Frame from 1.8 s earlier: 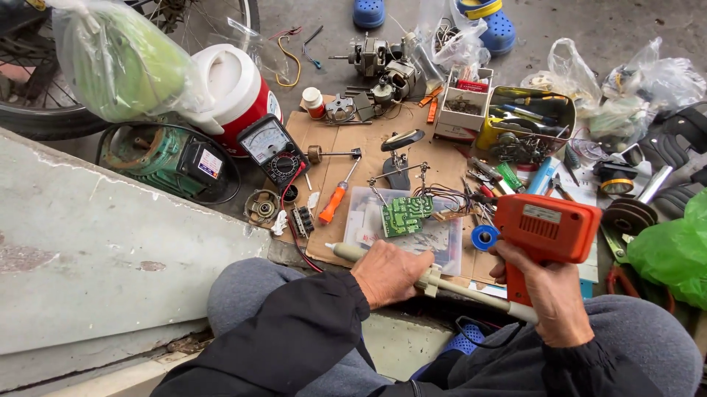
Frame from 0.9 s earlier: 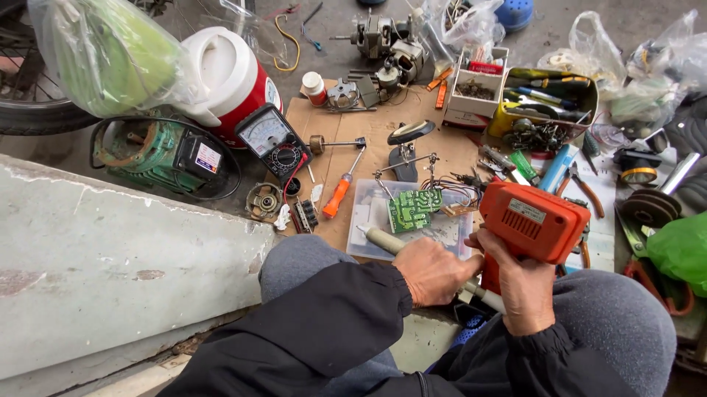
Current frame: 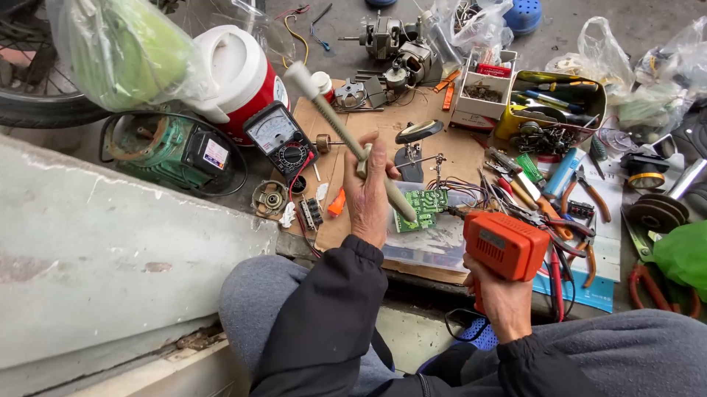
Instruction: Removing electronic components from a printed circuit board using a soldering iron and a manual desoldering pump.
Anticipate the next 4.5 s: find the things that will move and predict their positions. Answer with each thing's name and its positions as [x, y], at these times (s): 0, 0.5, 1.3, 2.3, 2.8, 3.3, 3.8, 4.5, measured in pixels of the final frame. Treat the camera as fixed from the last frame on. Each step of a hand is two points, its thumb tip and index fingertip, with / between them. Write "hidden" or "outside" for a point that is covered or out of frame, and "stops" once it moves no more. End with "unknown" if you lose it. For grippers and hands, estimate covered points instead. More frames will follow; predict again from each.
orange soldering gun: [505, 247] [494, 251] [486, 245] [485, 245] [486, 245] [485, 246] [481, 254] [482, 253]
left hand: [378, 149]/[377, 138] [363, 140]/[373, 151] [364, 142]/[375, 159] [362, 145]/[373, 161] [361, 144]/[369, 159] [364, 140]/[368, 148] [366, 138]/[373, 154] [371, 139]/[377, 148]
right hand: [469, 261]/[473, 255] [461, 261]/[469, 251] [455, 256]/[462, 249] [455, 255]/[461, 247] [454, 256]/[465, 238] [453, 258]/[461, 247] [450, 261]/[466, 239] [450, 263]/[459, 251]

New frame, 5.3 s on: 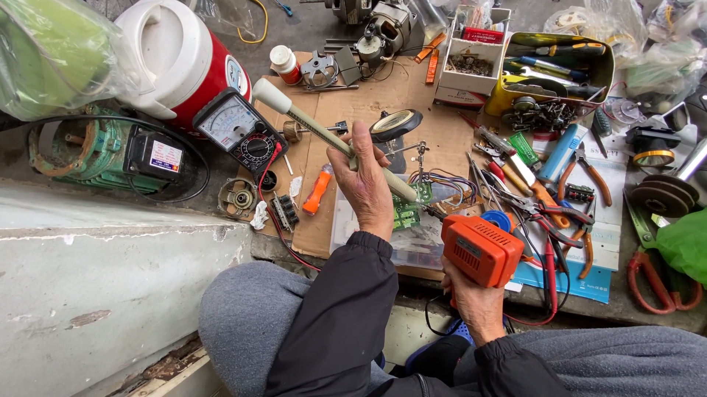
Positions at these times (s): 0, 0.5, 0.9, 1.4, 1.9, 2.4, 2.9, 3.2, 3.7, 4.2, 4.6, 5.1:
grey-green desoldering pump: [351, 153] [353, 152] [352, 155] [380, 168] [366, 123] [374, 90] [362, 65] [355, 110] [417, 269] [440, 269] [452, 262] [388, 183]
orange soldering gun: [482, 251] [482, 252] [483, 250] [575, 251] [640, 174] [590, 181] [580, 183] [627, 180] [565, 207] [525, 212] [529, 197] [627, 112]
magnifying glass on a clamp stand: [395, 126] [395, 126] [395, 126] [395, 126] [395, 126] [410, 90] [400, 69] [392, 70] stops
left hand: [358, 131]/[364, 140] [360, 131]/[363, 142] [352, 135]/[359, 147] [372, 192]/[378, 129] [398, 145]/[376, 131] [404, 104]/[392, 99] [391, 71]/[374, 80] [369, 130]/[352, 116] [401, 274]/[397, 259] [426, 253]/[439, 240] [441, 252]/[448, 239] [412, 197]/[380, 166]
right hand: [447, 264]/[458, 247] [446, 265]/[458, 247] [447, 263]/[456, 248] [517, 254]/[584, 208] [567, 197]/[586, 161] [537, 202]/[540, 191] [531, 202]/[532, 198] [564, 199]/[580, 169] [511, 232]/[521, 206] [478, 232]/[486, 209] [480, 215]/[485, 194] [563, 125]/[570, 125]

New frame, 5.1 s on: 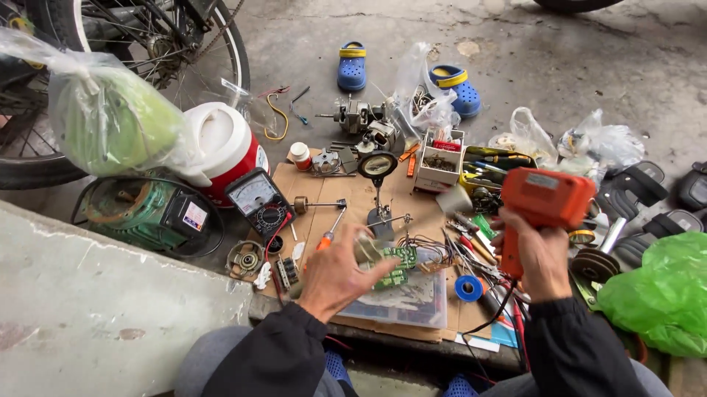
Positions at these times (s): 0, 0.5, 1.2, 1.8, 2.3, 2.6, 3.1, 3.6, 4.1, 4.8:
grey-green desoldering pump: [373, 249] [278, 210] [289, 204] [319, 212] [334, 212] stops
orange soldering gun: [544, 202] [483, 152] [480, 150] [486, 274] [459, 295] [455, 291] stops
left hand: [393, 261]/[367, 235] [294, 197]/[295, 195] [289, 199]/[305, 198] [325, 191]/[330, 199] [342, 192]/[346, 203] stops
right hand: [503, 209]/[509, 210] [466, 174]/[466, 175] [461, 172]/[462, 174] [452, 284]/[470, 260] [430, 309]/[438, 296] [427, 306]/[441, 283] [427, 304]/[433, 292] stops

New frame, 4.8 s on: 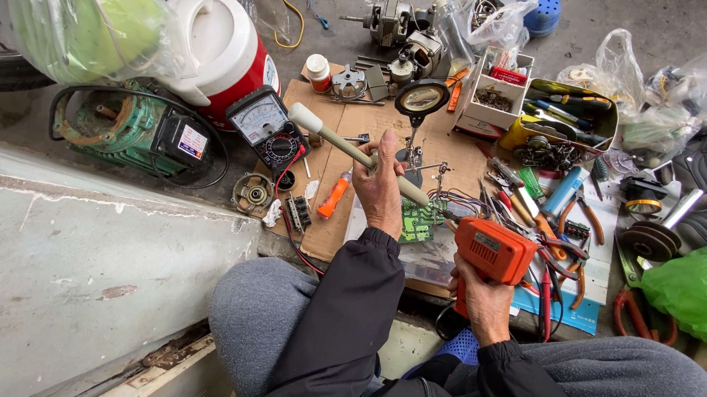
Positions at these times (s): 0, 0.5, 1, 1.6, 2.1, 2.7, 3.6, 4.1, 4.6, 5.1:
grey-green desoldering pump: [371, 163] [372, 161] [374, 158] [375, 161] [409, 133] [433, 310] [455, 303] [380, 238] [321, 135] [337, 130]
orange soldering gun: [494, 253] [495, 253] [494, 254] [493, 254] [562, 260] [596, 254] [570, 257] [597, 236] [567, 101] [543, 95]
left hand: [388, 141]/[386, 151] [388, 138]/[386, 151] [393, 136]/[389, 148] [397, 133]/[390, 152] [412, 157]/[425, 102] [416, 317]/[452, 279] [459, 287]/[464, 284] [397, 248]/[383, 224] [326, 123]/[343, 127] [318, 119]/[355, 113]
right hand: [460, 263]/[466, 253] [461, 263]/[467, 253] [461, 264]/[466, 255] [459, 263]/[464, 254] [515, 260]/[532, 239] [546, 267]/[551, 245] [515, 259]/[520, 241] [542, 243]/[549, 228] [535, 124]/[532, 125] [516, 119]/[518, 124]

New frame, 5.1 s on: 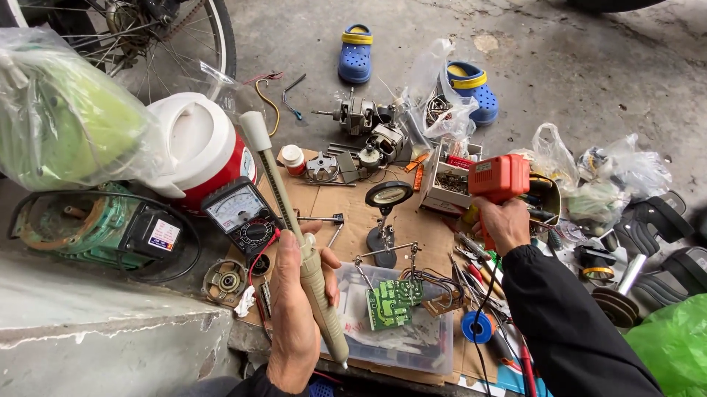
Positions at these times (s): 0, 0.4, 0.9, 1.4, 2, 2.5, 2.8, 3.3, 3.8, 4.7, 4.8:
grey-green desoldering pump: [303, 247] [291, 243] [317, 266] [319, 255] [320, 256] [330, 263] [334, 266] [341, 265] [345, 263] [353, 260] [352, 258]
orange soldering gun: [498, 180] [545, 217] [483, 341] [478, 338] stops
left hand: [282, 241]/[321, 225] [289, 243]/[309, 238] [326, 251]/[336, 250] [325, 249]/[345, 242] [323, 248]/[346, 241] [337, 248]/[343, 245] [335, 250]/[349, 247] [350, 247]/[353, 248] [359, 245]/[361, 252] [376, 238]/[368, 251] [374, 238]/[365, 246]
right hand: [477, 202]/[479, 204] [507, 234]/[518, 215] [451, 359]/[459, 340] [448, 356]/[453, 338] [448, 352]/[452, 336] [451, 350]/[455, 337] [453, 350]/[457, 336] [452, 350]/[455, 336] [452, 350]/[454, 338] stops

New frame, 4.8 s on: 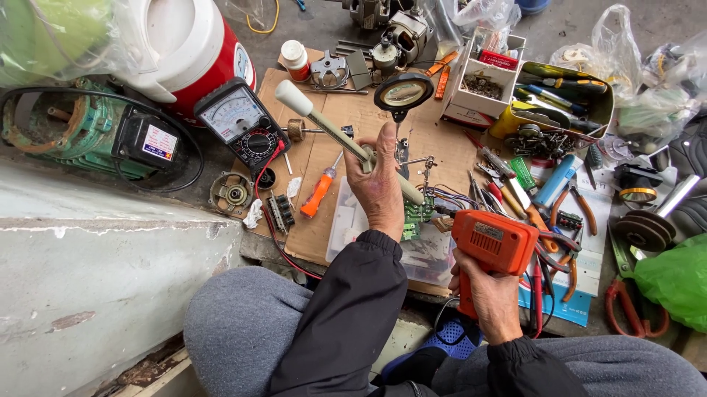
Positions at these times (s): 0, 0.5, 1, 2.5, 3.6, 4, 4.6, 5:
grey-green desoldering pump: [366, 157] [430, 174] [419, 306] [443, 288] [316, 143] [295, 135] [343, 161] [355, 163]
orange soldering gun: [493, 244] [574, 259] [587, 264] [560, 244] [557, 91] [603, 118] [498, 269] [492, 262]
left hand: [391, 133]/[380, 145] [417, 188]/[443, 131] [414, 320]/[446, 272] [424, 273]/[423, 276] [324, 141]/[336, 137] [312, 136]/[322, 133] [361, 147]/[364, 145] [369, 142]/[376, 147]
right hand: [459, 257]/[462, 249] [523, 265]/[531, 244] [540, 278]/[542, 249] [516, 251]/[507, 237] [524, 113]/[527, 113] [558, 142]/[564, 123] [463, 284]/[470, 269] [457, 276]/[465, 262]

